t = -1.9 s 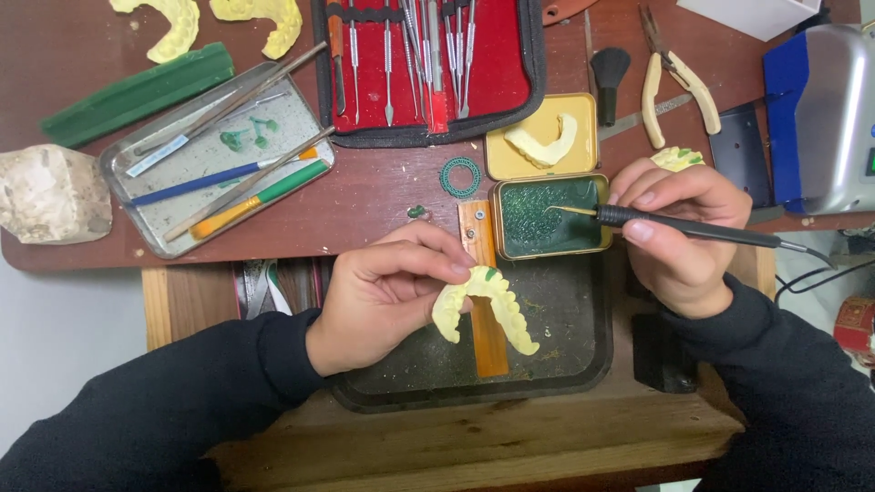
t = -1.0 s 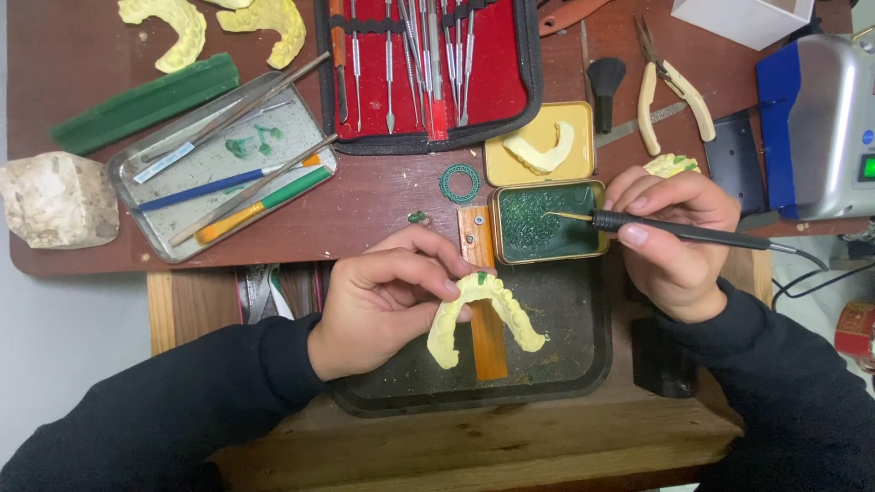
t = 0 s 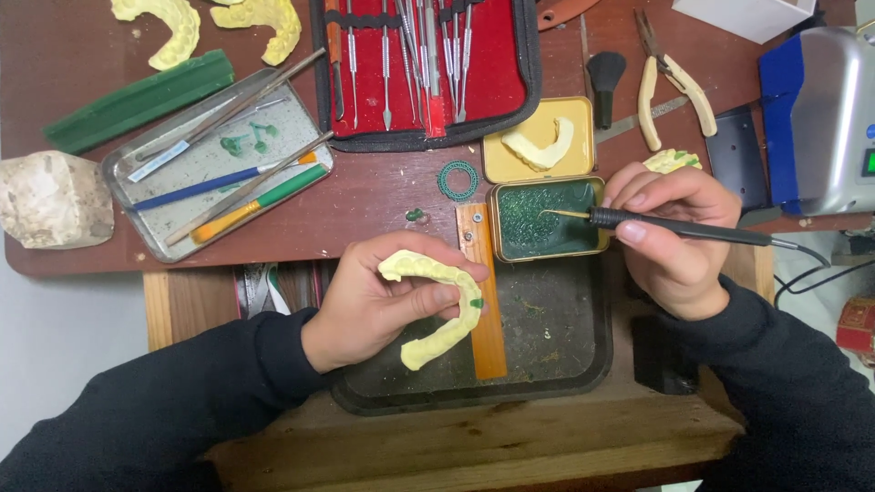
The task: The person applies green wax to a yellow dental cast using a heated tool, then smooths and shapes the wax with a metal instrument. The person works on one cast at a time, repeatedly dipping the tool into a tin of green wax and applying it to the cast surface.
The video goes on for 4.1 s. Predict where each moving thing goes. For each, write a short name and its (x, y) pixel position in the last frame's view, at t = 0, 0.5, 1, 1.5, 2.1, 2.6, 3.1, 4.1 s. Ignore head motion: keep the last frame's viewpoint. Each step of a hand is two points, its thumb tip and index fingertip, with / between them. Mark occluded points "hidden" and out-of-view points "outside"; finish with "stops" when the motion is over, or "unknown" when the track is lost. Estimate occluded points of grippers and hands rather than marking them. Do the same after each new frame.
yellow dental cast with green wax spot: (458, 301) (447, 291) (443, 293) (442, 299) (439, 302) (421, 300) (430, 305) (447, 312)
black electric wax pen: (671, 227) (670, 228) (669, 229) (667, 229) (667, 230) (667, 230) (667, 229) (699, 214)
left hand: (449, 294)/(460, 262) (449, 300)/(464, 248) (440, 301)/(463, 222) (438, 307)/(475, 241) (443, 295)/(476, 241) (439, 288)/(463, 269) (442, 282)/(449, 284) (444, 288)/(453, 275)
right hand: (619, 224)/(635, 208) (616, 225)/(633, 212) (613, 225)/(630, 212) (613, 225)/(630, 212) (612, 226)/(631, 212) (612, 226)/(631, 212) (614, 226)/(631, 212) (641, 207)/(688, 199)

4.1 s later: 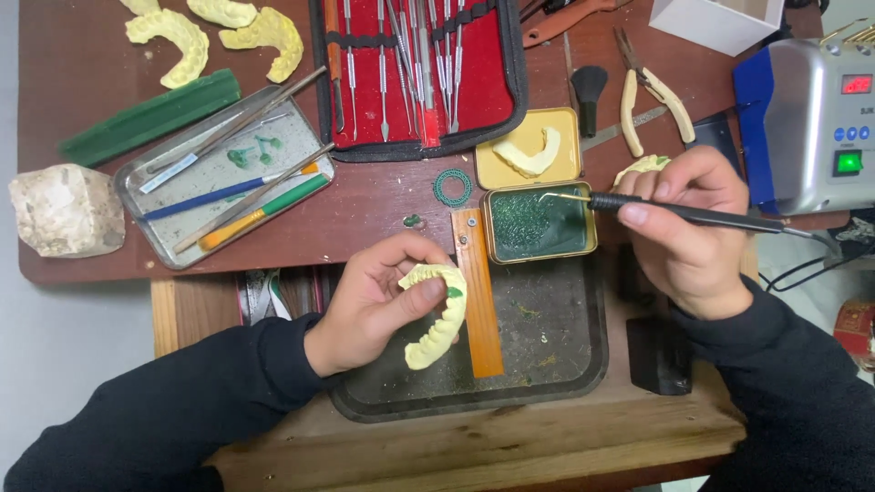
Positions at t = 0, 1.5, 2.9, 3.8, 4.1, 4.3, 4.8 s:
black electric wax pen: (677, 212) (773, 144) (758, 140) (759, 143) (754, 140) (751, 138) (740, 132)
black metal pen stand: (714, 139) (714, 139) (714, 139) (720, 169) (714, 164) (714, 159) (706, 149)
right hand: (623, 207)/(666, 198) (809, 196)/(811, 209) (767, 240)/(787, 232) (754, 241)/(759, 243) (741, 239)/(748, 244) (723, 232)/(734, 239) (692, 218)/(699, 226)

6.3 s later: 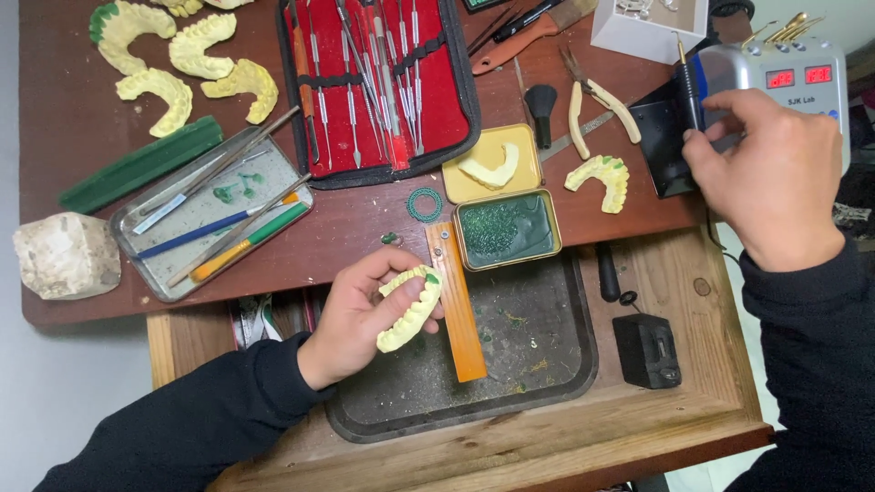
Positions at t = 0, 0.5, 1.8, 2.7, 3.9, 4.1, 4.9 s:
yellow dental cast with green wax spot: (416, 305) (416, 305) (419, 305) (440, 290) (441, 346) (434, 335) (427, 299)
black metal pen stand: (666, 146) (664, 142) (643, 135) stops
left hand: (419, 286)/(425, 284) (420, 287)/(429, 282) (423, 287)/(429, 282) (427, 295)/(421, 276) (444, 389)/(432, 306) (443, 366)/(426, 306) (434, 346)/(416, 283)
right hand: (700, 131)/(708, 102) (711, 124)/(715, 98) (700, 120)/(715, 105) (491, 318)/(486, 261) (465, 345)/(439, 323) (457, 334)/(434, 308) (416, 110)/(410, 94)

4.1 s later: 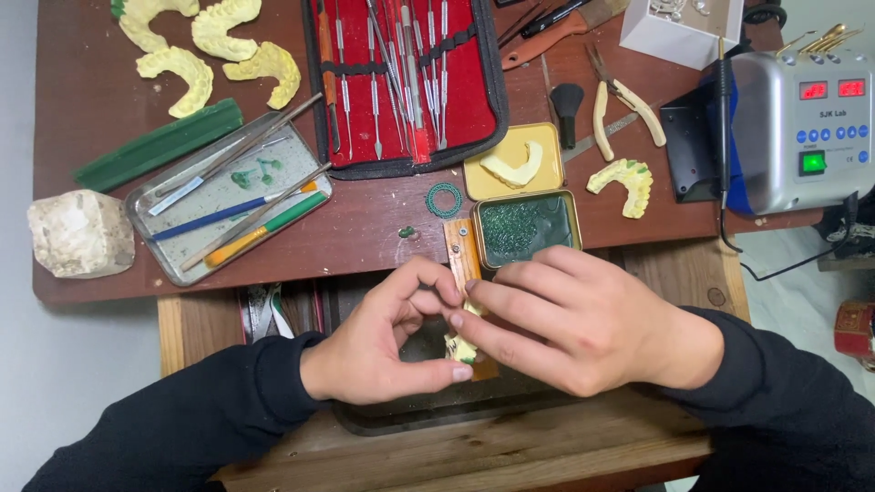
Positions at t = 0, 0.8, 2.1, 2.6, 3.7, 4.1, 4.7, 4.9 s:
yellow dental cast with green wax spot: (462, 342) (453, 304) (429, 278) (436, 284) (434, 291) (428, 288) stops
double-ended metal wax carver: hidden hidden hidden (639, 290) (567, 365) (556, 369) (553, 364) (548, 365)
left hand: (467, 372)/(452, 311) (458, 352)/(443, 287) (446, 323)/(430, 233) (446, 336)/(448, 272) (453, 335)/(446, 287) (449, 336)/(440, 293) stops
right hand: (489, 343)/(465, 314) (455, 110)/(450, 92) (372, 41)/(366, 25) (664, 284)/(582, 261) (491, 356)/(502, 352) (486, 358)/(496, 357) (486, 354)/(499, 353) (484, 362)/(496, 356)

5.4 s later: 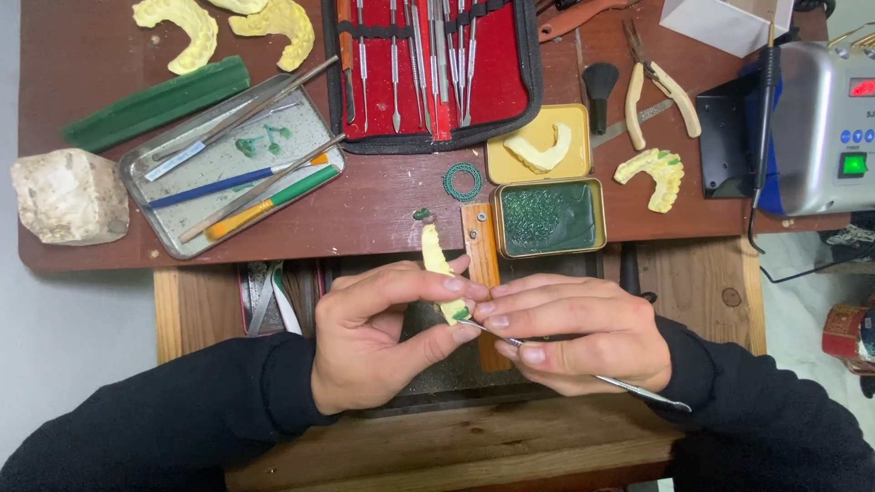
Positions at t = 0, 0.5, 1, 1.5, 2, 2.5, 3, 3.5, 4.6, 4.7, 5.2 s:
yellow dental cast with green wax spot: (444, 277) (444, 278) (457, 279) (476, 285) (474, 286) (474, 285) (467, 337) (449, 335) (470, 347) (471, 347) (472, 356)
double-ended metal wax carver: (576, 369) (574, 371) (603, 364) (634, 357) (627, 369) (638, 362) (619, 319) (613, 323) (647, 356) (647, 358) (645, 366)
left hand: (474, 332)/(463, 291) (478, 331)/(464, 294) (474, 331)/(468, 273) (484, 349)/(483, 302) (483, 349)/(486, 304) (482, 349)/(482, 305) (453, 349)/(503, 288) (472, 325)/(474, 294) (466, 346)/(472, 297) (466, 344)/(471, 297) (464, 341)/(476, 305)
right hand: (500, 354)/(521, 360) (510, 361)/(518, 361) (517, 357)/(540, 360) (537, 355)/(566, 356) (531, 365)/(551, 362) (544, 364)/(565, 361) (515, 312)/(593, 314) (497, 351)/(574, 317) (533, 350)/(571, 348) (530, 351)/(568, 350) (526, 351)/(569, 356)

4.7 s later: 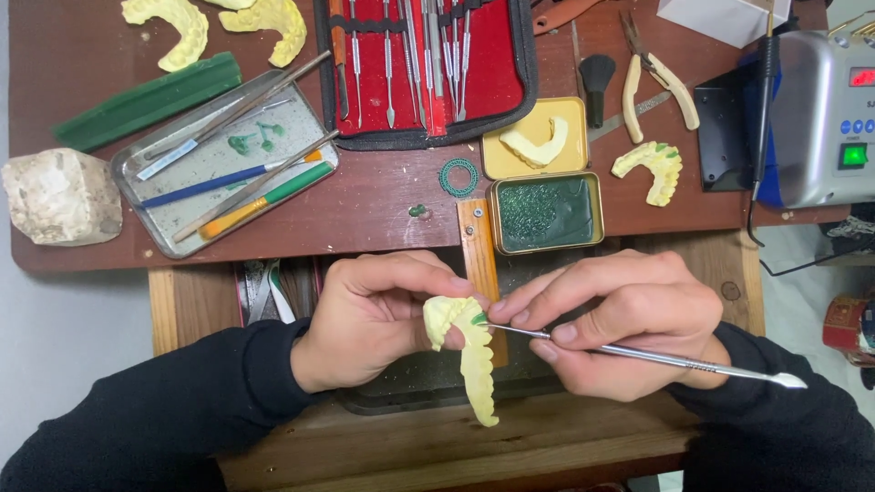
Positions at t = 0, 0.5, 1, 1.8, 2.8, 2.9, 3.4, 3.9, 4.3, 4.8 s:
yellow dental cast with green wax spot: (466, 344) (467, 354) (466, 357) (465, 362) (448, 355) (451, 358) (471, 383) (473, 391) (475, 397) (478, 404)
double-ended metal wax carver: (643, 354) (641, 362) (628, 374) (625, 393) (620, 332) (600, 344) (588, 352) (589, 358) (586, 367) (586, 373)
left hand: (461, 341)/(466, 294) (459, 339)/(470, 302) (465, 354)/(465, 311) (462, 344)/(475, 310) (473, 334)/(481, 320) (474, 335)/(481, 321) (476, 364)/(500, 361) (480, 375)/(503, 373) (485, 380)/(504, 386) (487, 396)/(507, 402)
right hand: (525, 348)/(563, 346) (521, 349)/(564, 353) (527, 353)/(562, 359) (540, 377)/(528, 352) (505, 366)/(582, 334) (488, 359)/(578, 340) (491, 355)/(566, 348) (497, 373)/(569, 358) (500, 381)/(571, 367) (504, 396)/(569, 375)

